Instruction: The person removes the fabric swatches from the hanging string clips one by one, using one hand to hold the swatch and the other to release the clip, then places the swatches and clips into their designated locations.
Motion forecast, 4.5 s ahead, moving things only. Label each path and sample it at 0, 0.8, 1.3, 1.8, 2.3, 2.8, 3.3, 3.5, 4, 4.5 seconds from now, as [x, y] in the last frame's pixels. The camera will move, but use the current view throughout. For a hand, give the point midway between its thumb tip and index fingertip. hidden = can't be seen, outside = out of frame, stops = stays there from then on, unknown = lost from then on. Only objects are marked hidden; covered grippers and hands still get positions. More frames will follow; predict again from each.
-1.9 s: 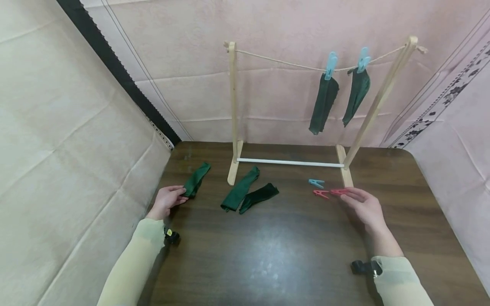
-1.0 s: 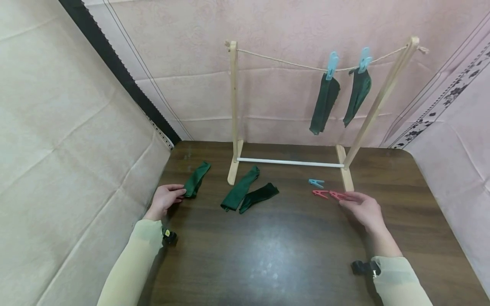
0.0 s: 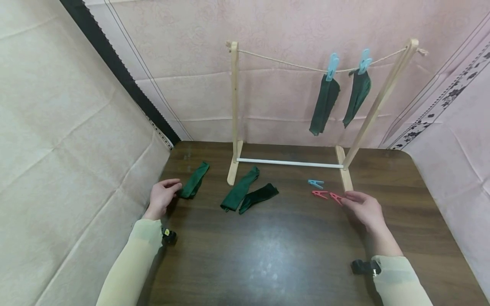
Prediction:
left hand: [179, 182] [184, 175] [193, 171] [210, 166] [226, 162] [246, 158] [271, 150] [278, 147] [291, 141] [299, 136]
right hand: [342, 195] [345, 186] [346, 178] [343, 166] [337, 156] [331, 147] [326, 134] [324, 129] [326, 117] [328, 108]

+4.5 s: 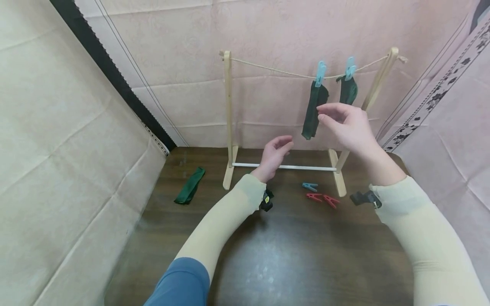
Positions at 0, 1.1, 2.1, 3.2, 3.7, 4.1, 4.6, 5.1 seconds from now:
left hand: [292, 140] [299, 130] [299, 128] [302, 126] [303, 128] [302, 128] [299, 131] [297, 131]
right hand: [318, 112] [321, 91] [323, 75] [325, 72] [325, 69] [326, 66] [325, 63] [322, 58]

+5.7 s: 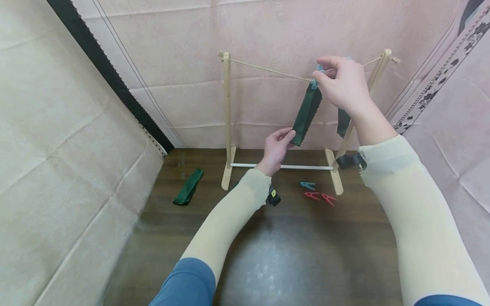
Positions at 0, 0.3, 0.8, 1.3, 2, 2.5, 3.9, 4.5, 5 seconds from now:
green fabric swatch: [306, 114] [307, 113] [306, 115] [305, 114] [305, 114] [294, 138] [291, 141] [288, 142] [285, 140]
blue clothespin: [318, 74] [319, 75] [319, 78] [319, 79] [317, 81] [318, 80] [320, 75] [323, 80] [318, 98]
left hand: [294, 131] [295, 132] [294, 133] [293, 133] [292, 133] [290, 134] [287, 136] [284, 135] [280, 135]
right hand: [316, 62] [317, 67] [319, 71] [320, 72] [320, 73] [321, 73] [326, 67] [328, 74] [322, 94]

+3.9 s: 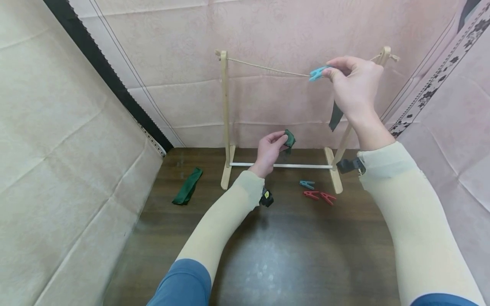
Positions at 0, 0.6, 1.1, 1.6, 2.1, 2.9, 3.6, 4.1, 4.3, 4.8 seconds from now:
green fabric swatch: [289, 140] [286, 140] [283, 139] [277, 143] [268, 146] [260, 156] [254, 163] [246, 164] [243, 164] [236, 165]
blue clothespin: [318, 73] [321, 78] [316, 97] [313, 122] [309, 144] [310, 160] [313, 167] [315, 172] [318, 173] [319, 177]
left hand: [286, 135] [283, 134] [279, 134] [274, 137] [264, 140] [256, 153] [249, 159] [242, 159] [240, 160] [232, 160]
right hand: [324, 66] [327, 73] [320, 93] [317, 119] [313, 142] [314, 158] [315, 165] [318, 170] [321, 170] [323, 172]

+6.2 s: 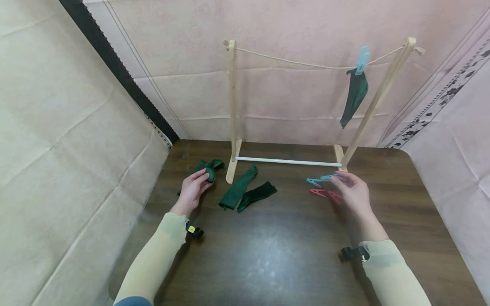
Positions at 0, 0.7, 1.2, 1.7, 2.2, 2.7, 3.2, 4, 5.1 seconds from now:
green fabric swatch: [212, 169] [210, 182] [211, 184] [210, 185] stops
left hand: [206, 171] [200, 191] [201, 191] [199, 191] [195, 188] [195, 185] [194, 181] [205, 171] [221, 167]
right hand: [333, 174] [332, 175] [336, 177] [335, 181] [335, 183] [335, 183] [337, 181] [342, 172] [345, 165]

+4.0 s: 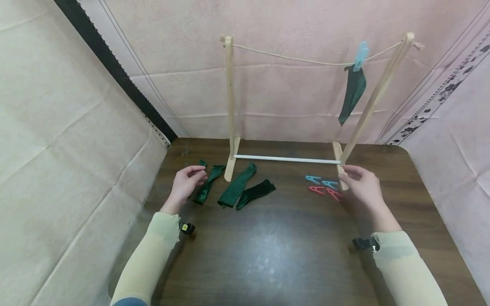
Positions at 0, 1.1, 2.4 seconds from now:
left hand: [203, 170] [219, 166] [295, 132]
right hand: [340, 170] [344, 162] [357, 95]

